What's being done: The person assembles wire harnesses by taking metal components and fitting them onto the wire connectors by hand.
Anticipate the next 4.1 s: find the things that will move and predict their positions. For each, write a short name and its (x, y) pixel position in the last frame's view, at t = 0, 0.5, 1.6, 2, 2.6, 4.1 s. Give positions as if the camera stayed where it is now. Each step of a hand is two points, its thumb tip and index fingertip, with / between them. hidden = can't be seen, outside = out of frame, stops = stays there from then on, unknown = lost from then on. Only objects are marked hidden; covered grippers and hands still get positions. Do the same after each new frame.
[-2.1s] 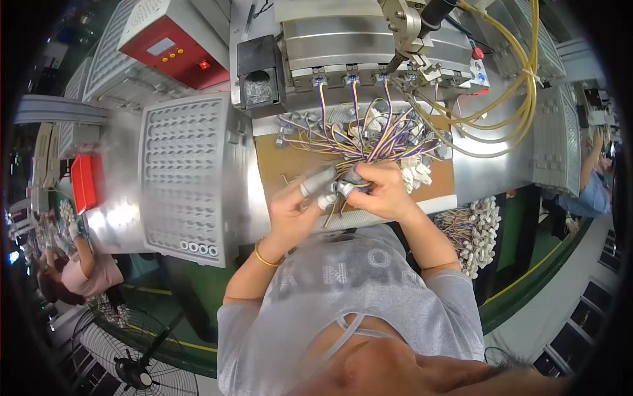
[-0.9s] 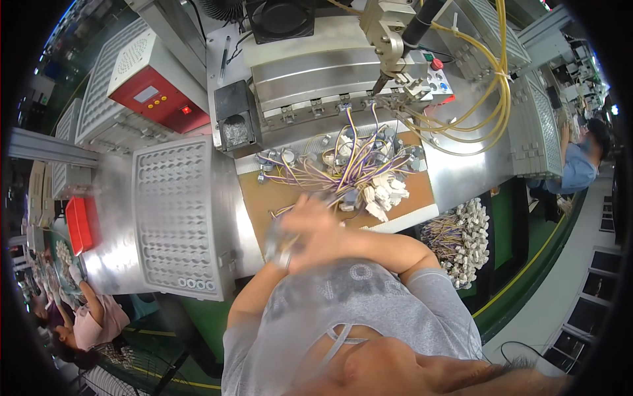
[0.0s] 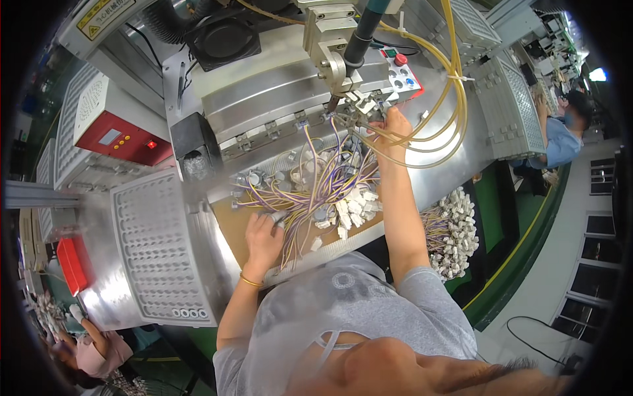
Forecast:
purple and yellow wire harness: (371, 144) (372, 140) (368, 120) stops
purple and yellow wire harness: hidden hidden (249, 231) (250, 235) (253, 236) (268, 169)
round metal component: (177, 312) (177, 312) (182, 316) (187, 265) (243, 239) (255, 157)
left hand: (278, 225)/(282, 212) (257, 241)/(259, 230) (176, 314)/(169, 313) (195, 269)/(185, 254) (252, 243)/(243, 220) (274, 229)/(276, 218)
right hand: (392, 109)/(386, 114) (388, 101)/(382, 110) (255, 230)/(255, 223) (254, 236)/(260, 227) (266, 231)/(269, 226) (278, 149)/(277, 153)

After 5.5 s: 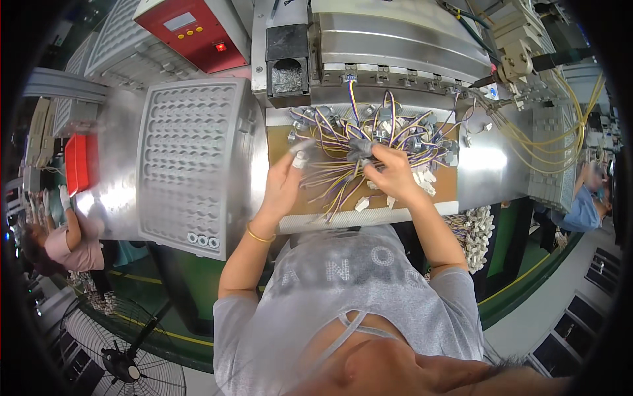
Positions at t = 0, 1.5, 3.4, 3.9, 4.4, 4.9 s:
purple and yellow wire harness: (361, 153) (336, 168) (393, 110) (387, 102) stops
purple and yellow wire harness: hidden hidden hidden hidden (343, 161) (363, 170)
round metal component: (193, 238) (180, 234) (384, 93) (388, 84) (383, 80) (383, 80)
round metal component: (203, 241) (203, 241) (203, 241) (203, 241) (203, 241) (189, 222)
left hand: (310, 166)/(311, 147) (179, 226)/(170, 216) (287, 162)/(291, 144) (288, 162)/(291, 150) (287, 175)/(293, 164) (201, 218)/(191, 209)
right hand: (369, 165)/(362, 152) (319, 175)/(321, 166) (391, 102)/(389, 104) (397, 91)/(386, 93) (342, 166)/(342, 152) (361, 175)/(356, 166)

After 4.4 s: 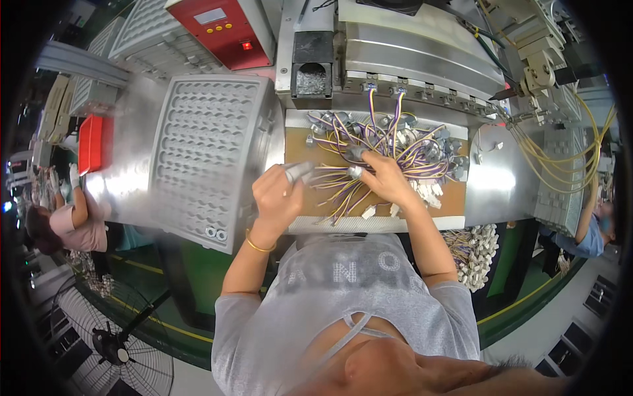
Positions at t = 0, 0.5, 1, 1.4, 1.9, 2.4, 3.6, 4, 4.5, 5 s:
purple and yellow wire harness: (356, 166) (375, 177) (366, 179) (363, 181) (362, 188) (410, 154) (424, 120) hidden hidden hidden
round metal component: (211, 232) (200, 212) (224, 210) (343, 181) (356, 185) (415, 147) (426, 101) hidden hidden hidden
round metal component: (222, 236) (222, 236) (222, 236) (222, 236) (222, 236) (222, 236) (222, 236) (222, 236) (213, 236) (346, 178)
left hand: (301, 175)/(308, 165) (211, 210)/(202, 201) (231, 208)/(222, 193) (336, 188)/(335, 164) (347, 189)/(350, 170) (360, 184)/(363, 174) (324, 189)/(331, 174) (311, 192)/(311, 185) (220, 235)/(209, 230) (341, 184)/(341, 163)
right hand: (355, 171)/(355, 158) (372, 181)/(368, 172) (359, 180)/(359, 172) (358, 180)/(361, 182) (363, 189)/(365, 187) (417, 149)/(415, 145) (430, 110)/(426, 116) (372, 184)/(370, 176) (377, 180)/(374, 173) (368, 179)/(370, 178)

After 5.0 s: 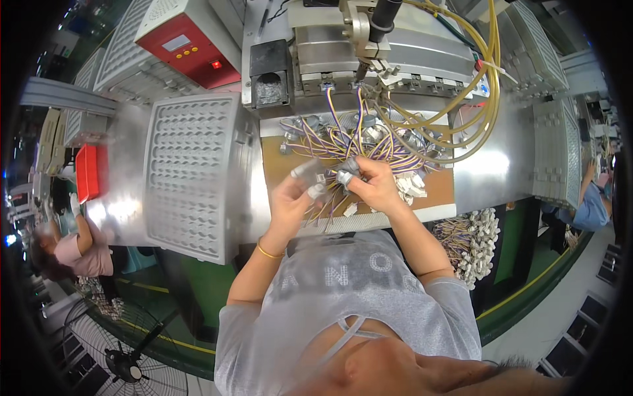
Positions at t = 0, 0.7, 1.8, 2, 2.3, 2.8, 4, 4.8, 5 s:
purple and yellow wire harness: (346, 175) (346, 180) (414, 143) (419, 124) (416, 123) (414, 112) stops
round metal component: (318, 179) (339, 180) (414, 116) (425, 107) hidden hidden hidden hidden hidden
left hand: (317, 185)/(316, 165) (333, 189)/(333, 169) (348, 186)/(350, 179) (339, 187)/(346, 178) (322, 191)/(328, 181) (330, 187)/(336, 174) (275, 197)/(280, 188) (230, 221)/(214, 217) (207, 221)/(189, 220)
right hand: (344, 178)/(346, 177) (349, 183)/(353, 180) (404, 136)/(408, 137) (425, 111)/(429, 116) (424, 99)/(421, 106) (407, 158)/(406, 151) (345, 190)/(347, 182) (476, 111)/(478, 108) (486, 100)/(490, 95)

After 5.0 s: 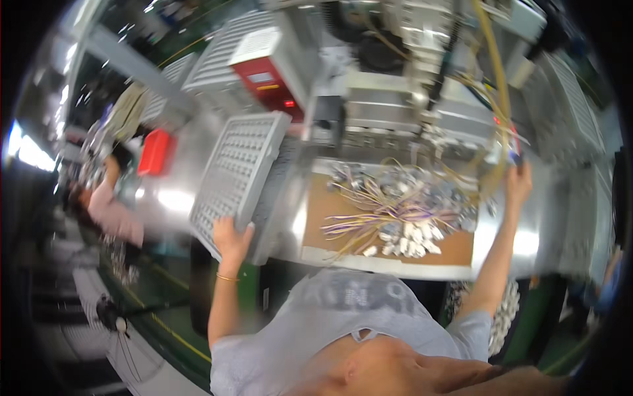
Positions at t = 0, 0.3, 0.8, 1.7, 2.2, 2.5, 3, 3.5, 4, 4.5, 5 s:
grey plastic component tray: (235, 178) (159, 139) (213, 50) (203, 48) (226, 58) stops
purple and yellow wire harness: hidden hidden hidden hidden hidden hidden (385, 228) (354, 214) (359, 222) (368, 219) (362, 222)
round metal component: hidden hidden hidden hidden hidden hidden (205, 227) (254, 205) (344, 216) (351, 215) (357, 221)
left hand: (246, 226)/(232, 219) (174, 193)/(159, 187) (230, 77)/(227, 82) (223, 85)/(222, 87) (219, 149)/(215, 152) (196, 212)/(191, 212) (207, 225)/(199, 223) (251, 212)/(252, 201) (343, 219)/(345, 209) (348, 218)/(352, 201) (353, 226)/(359, 210)
right hand: (513, 164)/(518, 159) (512, 153)/(522, 149) (505, 152)/(514, 145) (510, 157)/(515, 155) (503, 150)/(505, 148) (508, 154)/(511, 151) (394, 233)/(393, 221) (360, 221)/(357, 217) (358, 227)/(362, 221) (366, 223)/(368, 217) (367, 228)/(373, 224)

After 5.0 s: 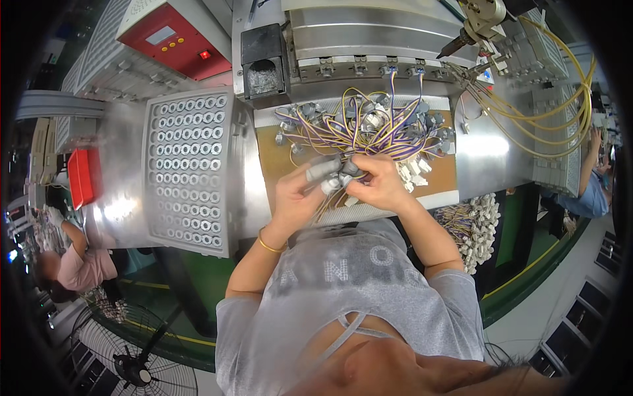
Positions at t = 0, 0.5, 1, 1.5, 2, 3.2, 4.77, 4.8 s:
purple and yellow wire harness: (342, 176) (346, 167) (345, 194) (430, 115) (436, 101) hidden (444, 98) (444, 98)
purple and yellow wire harness: hidden hidden hidden hidden hidden (315, 168) (355, 174) (355, 174)
round metal component: (335, 176) (340, 162) (326, 197) (439, 95) (443, 82) hidden hidden hidden
round metal component: hidden hidden hidden hidden hidden (195, 197) (344, 175) (344, 175)
left hand: (333, 183)/(334, 162) (329, 165)/(339, 147) (367, 175)/(365, 160) (351, 174)/(353, 168) (276, 178)/(279, 166) (199, 203)/(191, 188) (336, 182)/(341, 163) (337, 182)/(341, 162)
right hand: (349, 181)/(356, 176) (346, 166)/(341, 163) (337, 200)/(343, 178) (443, 93)/(444, 91) (447, 85)/(444, 84) (318, 171)/(313, 165) (356, 176)/(369, 175) (357, 175)/(370, 175)

